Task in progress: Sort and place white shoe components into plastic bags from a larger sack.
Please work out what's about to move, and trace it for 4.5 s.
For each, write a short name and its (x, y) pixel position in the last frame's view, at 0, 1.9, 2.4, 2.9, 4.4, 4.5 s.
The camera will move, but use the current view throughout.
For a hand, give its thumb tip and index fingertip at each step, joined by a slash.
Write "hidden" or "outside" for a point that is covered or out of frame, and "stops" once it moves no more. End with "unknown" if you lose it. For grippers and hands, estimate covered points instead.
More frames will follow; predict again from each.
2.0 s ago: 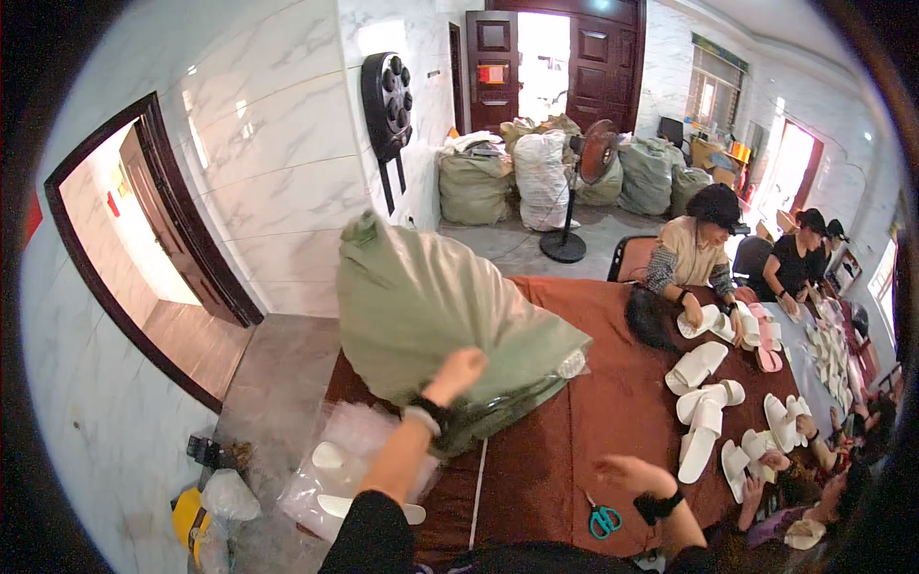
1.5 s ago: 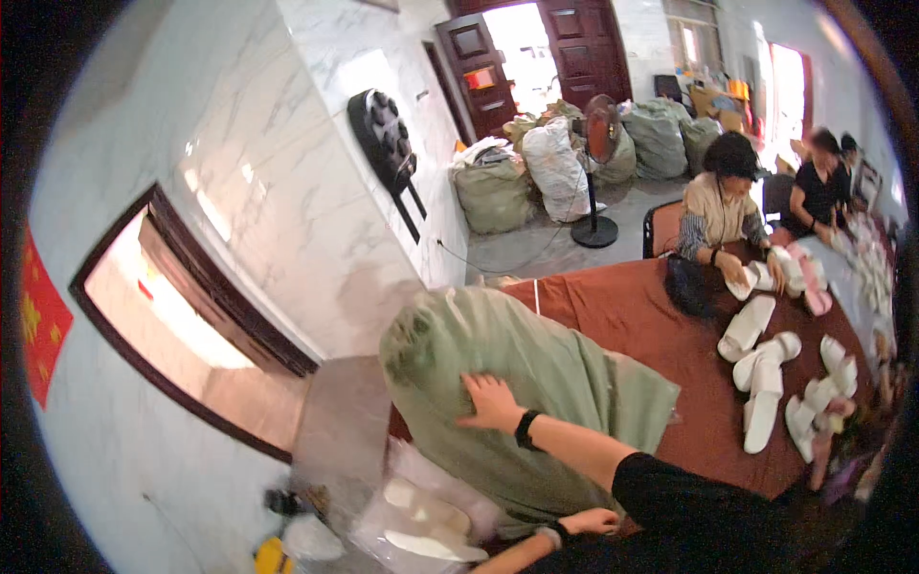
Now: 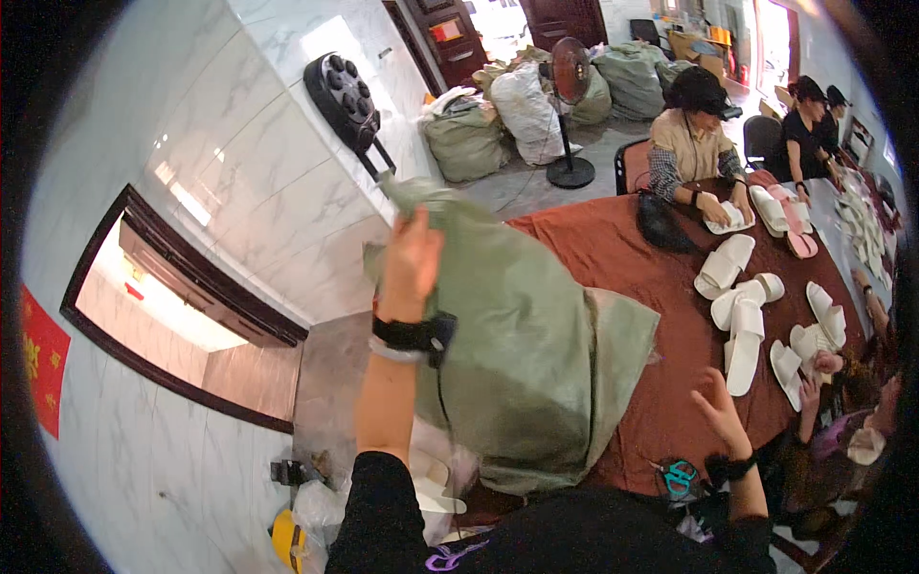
green woven sack: (517, 352) (564, 325) (515, 203) (438, 242) (420, 456) (432, 466)
left hand: (418, 220)/(423, 211) (301, 37)/(325, 28) (459, 235)/(401, 174) (317, 207)/(313, 188) (384, 540)/(344, 542) (412, 538)/(375, 528)
right hand: (693, 396)/(700, 373) (335, 130)/(289, 114) unknown

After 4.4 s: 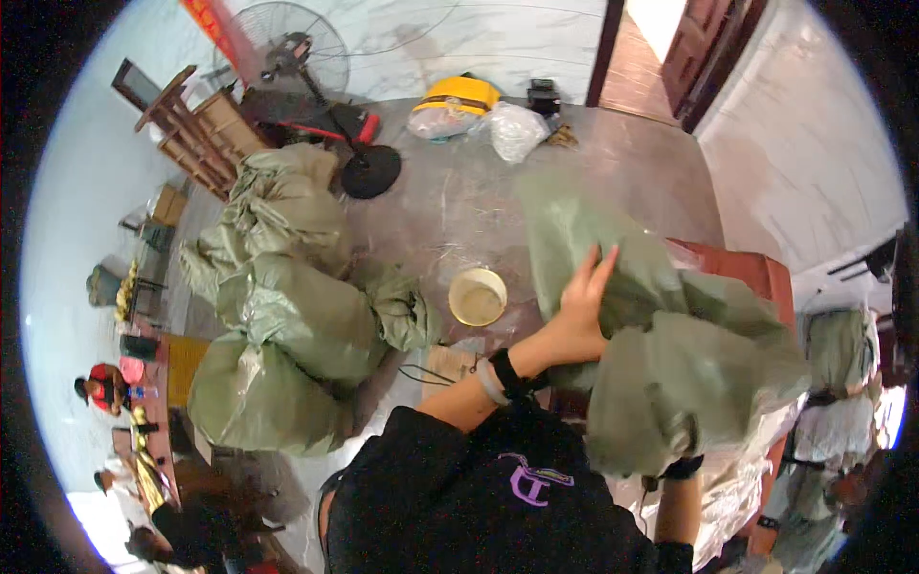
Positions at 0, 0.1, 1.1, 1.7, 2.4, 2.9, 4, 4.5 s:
green woven sack: (668, 337) (649, 342) (446, 341) hidden hidden hidden hidden hidden
clear plastic bag: hidden hidden (646, 476) (643, 506) (679, 506) (660, 513) (674, 436) (672, 493)
pair of white slippers: hidden hidden (658, 464) (654, 487) (683, 494) (677, 493) (671, 419) (656, 469)
left hand: (628, 324)/(620, 260) (618, 353)/(626, 299) (504, 256)/(490, 230) (609, 429)/(606, 432) (662, 452)/(639, 464) (655, 434)/(641, 438) (643, 387)/(647, 388) (673, 406)/(681, 399)
right hand: (625, 422)/(635, 379) (609, 413)/(619, 368) (690, 558)/(714, 545) (559, 546)/(564, 537) (631, 530)/(621, 534) (619, 563)/(618, 550) (648, 474)/(643, 477) (645, 512)/(649, 505)

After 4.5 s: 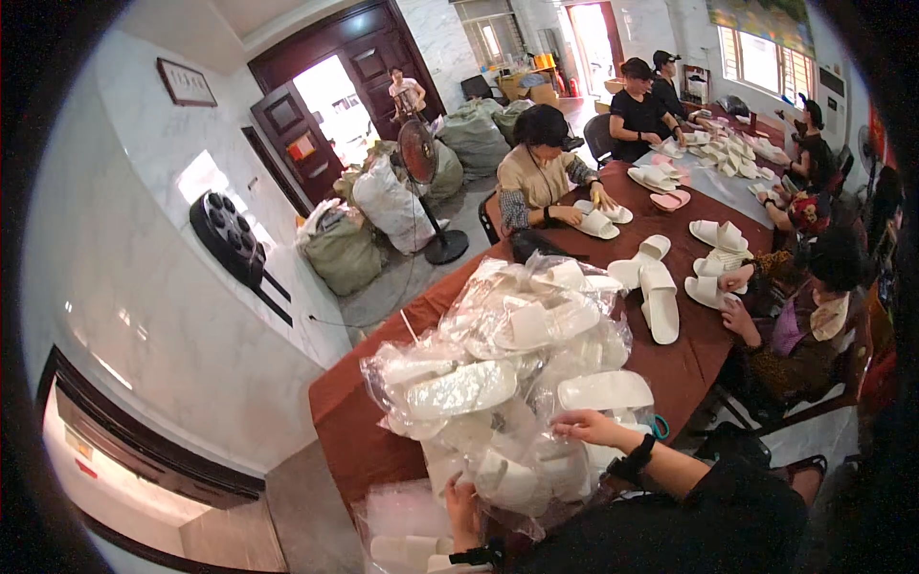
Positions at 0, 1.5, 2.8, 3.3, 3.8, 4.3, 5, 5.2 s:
clear plastic bag: (520, 474) (588, 449) (486, 470) (475, 478) (463, 509) (486, 504) (498, 519) (497, 518)
clear plastic bag: (603, 405) (603, 405) (603, 405) (603, 405) (603, 405) (607, 422) (542, 404) (491, 338)
pair of white slippers: (520, 474) (538, 449) stops
pair of white slippers: (603, 402) (603, 402) (603, 402) (603, 402) (603, 402) (610, 418) (534, 410) (508, 379)
left hand: (468, 486)/(460, 476) (359, 496)/(348, 469) (365, 530)/(362, 535) (323, 552)/(319, 553) (353, 551)/(340, 553) (369, 539)/(361, 542) (407, 542)/(399, 543) (418, 548)/(411, 543)
right hand: (559, 431)/(553, 427) (564, 474)/(525, 450) (552, 459)/(538, 446) (562, 428)/(548, 420) (602, 393)/(599, 368) (649, 401)/(644, 421) (507, 338)/(502, 329) (468, 295)/(465, 289)

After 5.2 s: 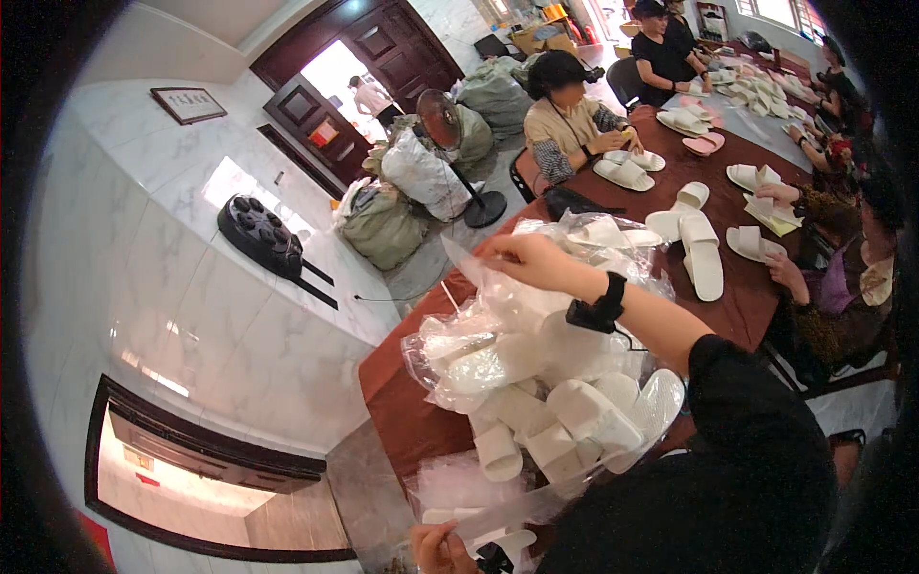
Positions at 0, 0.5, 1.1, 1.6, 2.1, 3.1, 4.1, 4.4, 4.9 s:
clear plastic bag: (510, 512) (534, 485) (506, 488) (533, 475) (584, 448) (514, 489) (486, 537) (464, 526) (484, 509)
clear plastic bag: (524, 309) (433, 335) (512, 479) (526, 477) (571, 450) (511, 492) (485, 545) (459, 535) (477, 519)
left hand: (451, 528)/(445, 523) (486, 494)/(487, 494) (465, 505)/(463, 496) (426, 519)/(416, 508) (429, 481)/(425, 473) (490, 479)/(478, 475) outside (336, 561)/(332, 559) (393, 542)/(388, 543)
right hand: (494, 268)/(491, 262) (491, 418)/(467, 413) (543, 471)/(518, 459) (581, 427)/(567, 417) (579, 424)/(562, 416) (523, 473)/(504, 466) (680, 389)/(677, 378) (796, 282)/(800, 257) (651, 356)/(654, 349)

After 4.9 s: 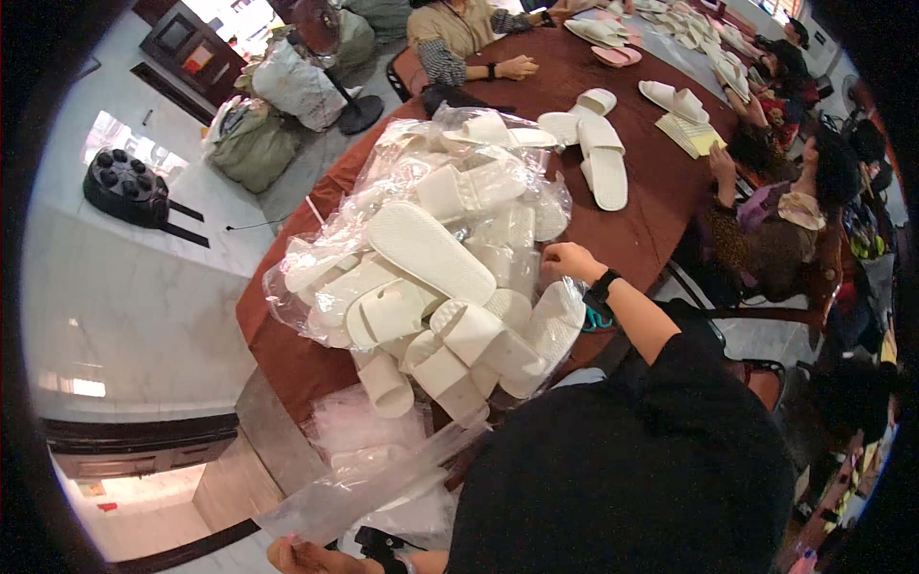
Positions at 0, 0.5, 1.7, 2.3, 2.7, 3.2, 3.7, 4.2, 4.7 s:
clear plastic bag: (376, 481) (401, 486) (465, 415) (463, 392) (437, 412) (411, 432) (388, 450) (405, 457) (408, 447)
clear plastic bag: (376, 481) (401, 486) (465, 415) (463, 392) (437, 412) (411, 432) (388, 450) (405, 457) (408, 447)
clear plastic bag: (543, 319) (477, 277) (474, 401) (459, 389) (436, 408) (412, 428) (392, 445) (409, 447) (417, 438)
clear plastic bag: (471, 189) (471, 189) (471, 189) (471, 189) (471, 189) (471, 189) (471, 189) (428, 192) (498, 247)
left hand: (293, 544)/(291, 540) (353, 523)/(337, 521) (351, 459)/(344, 457) (341, 447)/(327, 442) (354, 449)/(346, 446) (338, 467)/(331, 464) (308, 563)/(307, 545) (337, 544)/(334, 546) (344, 527)/(335, 528)
right hand: (544, 268)/(547, 260) (437, 228)/(441, 219) (459, 391)/(441, 373) (395, 367)/(386, 353) (382, 460)/(361, 450) (421, 439)/(399, 430) (505, 248)/(504, 239) (450, 175)/(442, 166) (508, 176)/(508, 176)

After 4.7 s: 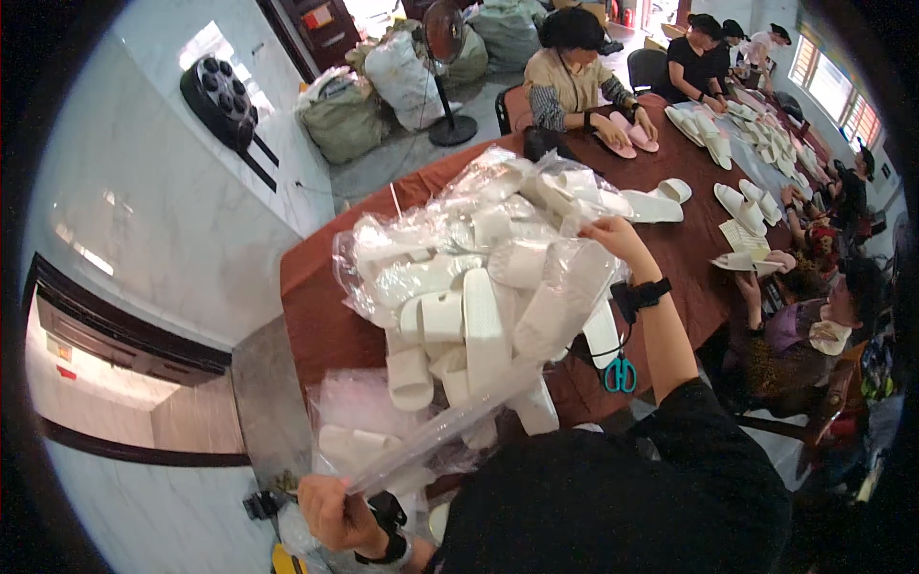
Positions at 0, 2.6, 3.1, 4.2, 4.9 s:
clear plastic bag: (445, 428) (423, 492) (424, 553) (299, 527) (367, 462)
clear plastic bag: (445, 428) (423, 492) (424, 553) (299, 527) (367, 462)
clear plastic bag: (445, 428) (423, 492) (424, 553) (299, 527) (367, 462)
clear plastic bag: (557, 291) (422, 493) (425, 553) (301, 525) (367, 462)
pair of white slippers: (359, 449) (359, 449) (359, 449) (299, 364) (230, 327)
left hand: (352, 485)/(340, 484) (437, 540)/(413, 531) outside (286, 569)/(280, 565) (342, 511)/(347, 509)
right hand: (583, 232)/(582, 233) (518, 378)/(495, 372) (486, 380)/(472, 381) (325, 353)/(325, 342) (255, 306)/(249, 304)

